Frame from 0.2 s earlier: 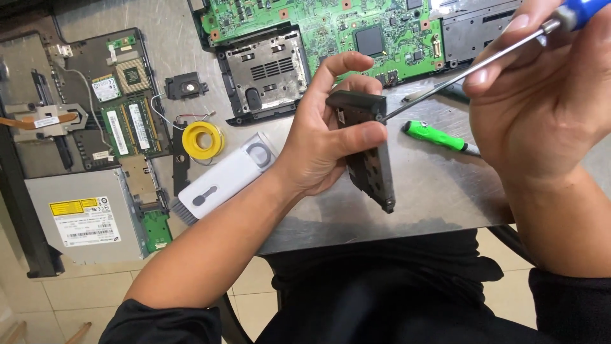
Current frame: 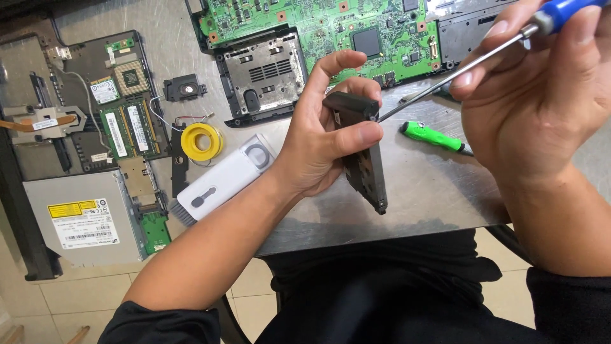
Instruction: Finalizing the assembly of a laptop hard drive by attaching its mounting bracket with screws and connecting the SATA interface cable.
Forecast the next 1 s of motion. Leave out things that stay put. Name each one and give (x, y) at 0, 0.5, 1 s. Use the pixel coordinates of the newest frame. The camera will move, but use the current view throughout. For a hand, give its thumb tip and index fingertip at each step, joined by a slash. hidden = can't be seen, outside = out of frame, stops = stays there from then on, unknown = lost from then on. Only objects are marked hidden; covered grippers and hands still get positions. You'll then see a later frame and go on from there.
black hard drive in mounting bracket: (361, 154) (346, 153) (362, 142)
blue-handled screwdriver: (506, 45) (501, 50) (527, 89)
left hand: (376, 130)/(358, 64) (357, 125)/(345, 60) (367, 113)/(342, 60)
right hand: (588, 26)/(538, 18) (574, 27)/(531, 15) outside/(567, 39)

